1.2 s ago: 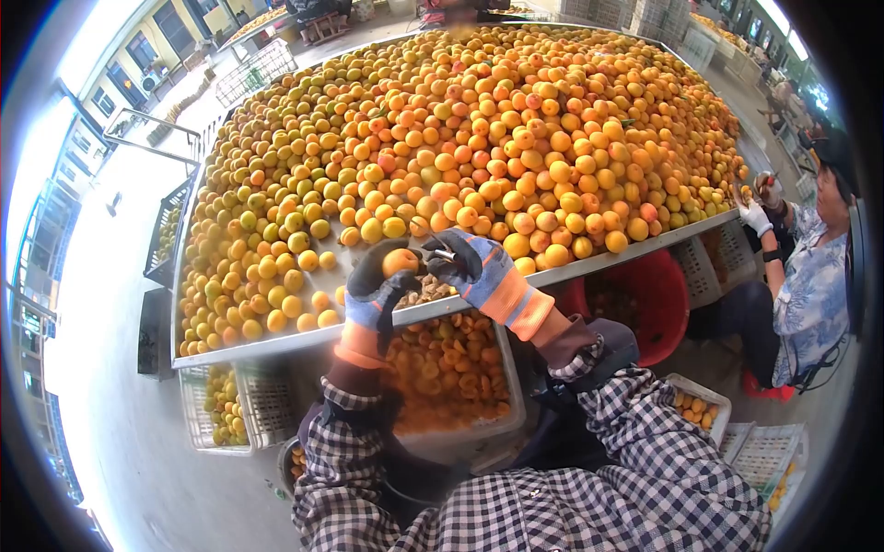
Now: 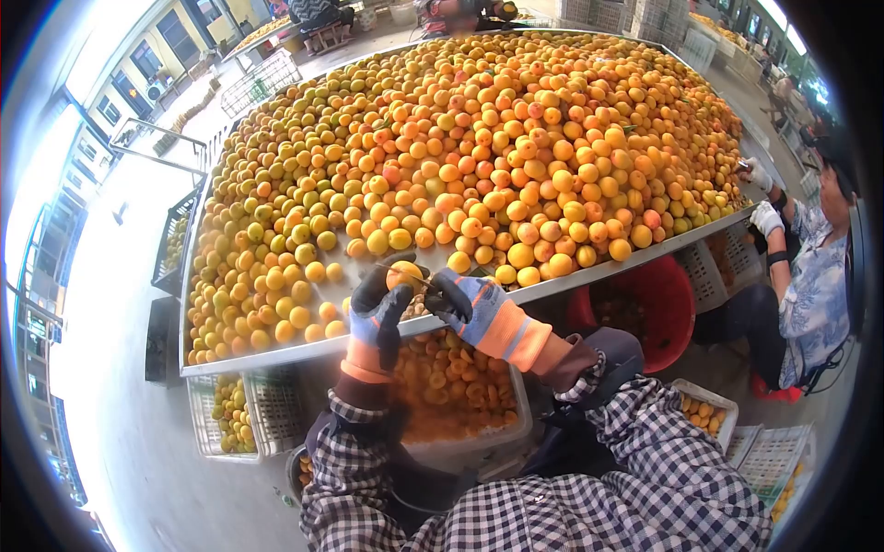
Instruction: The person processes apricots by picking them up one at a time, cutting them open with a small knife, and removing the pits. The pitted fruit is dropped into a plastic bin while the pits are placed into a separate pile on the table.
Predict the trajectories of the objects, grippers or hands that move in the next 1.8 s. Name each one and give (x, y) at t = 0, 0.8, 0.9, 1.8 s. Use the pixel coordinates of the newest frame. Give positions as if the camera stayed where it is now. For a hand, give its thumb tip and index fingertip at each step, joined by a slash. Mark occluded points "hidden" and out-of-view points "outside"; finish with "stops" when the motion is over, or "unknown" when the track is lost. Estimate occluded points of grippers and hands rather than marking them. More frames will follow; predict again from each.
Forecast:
left hand: (409, 290)/(411, 264) (393, 281)/(409, 260) (409, 287)/(405, 258) (387, 271)/(424, 285)
right hand: (439, 307)/(432, 288) (423, 311)/(423, 290) (425, 310)/(424, 290) (418, 313)/(425, 293)

